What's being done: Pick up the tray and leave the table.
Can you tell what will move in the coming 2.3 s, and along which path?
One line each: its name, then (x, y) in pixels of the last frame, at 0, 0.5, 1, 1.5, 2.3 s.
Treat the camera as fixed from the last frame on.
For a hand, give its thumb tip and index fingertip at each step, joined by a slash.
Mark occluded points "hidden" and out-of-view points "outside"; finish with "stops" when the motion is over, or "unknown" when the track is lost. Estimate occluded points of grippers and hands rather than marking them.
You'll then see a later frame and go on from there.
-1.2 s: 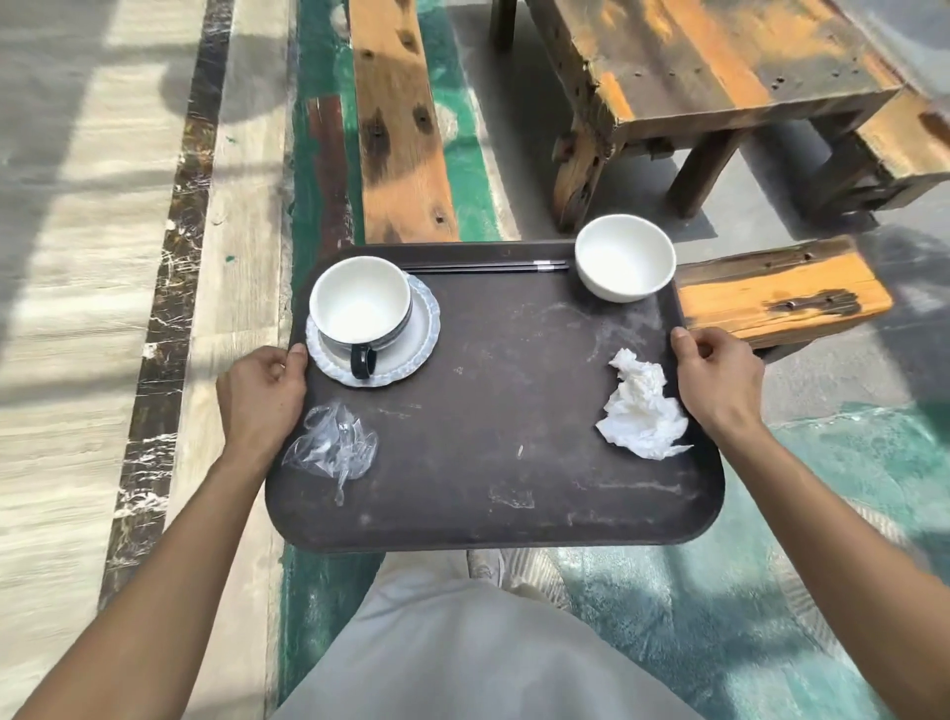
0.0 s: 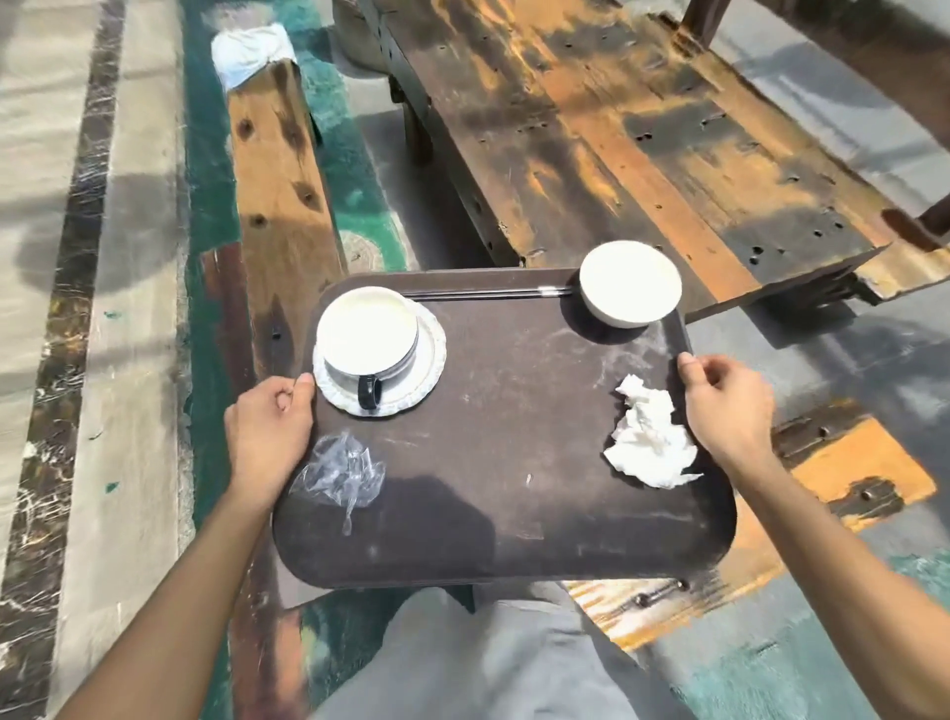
dark brown tray with dishes and litter: (502, 428) (520, 287) (513, 174) (558, 165) (604, 218)
left hand: (304, 372)/(306, 408) (356, 229)/(355, 259) (408, 101)/(396, 129) (499, 91)/(485, 106) (560, 162)/(551, 160)
right hand: (690, 354)/(684, 382) (679, 234)/(672, 260) (664, 175)/(650, 193) (685, 204)/(671, 221) (688, 271)/(672, 282)

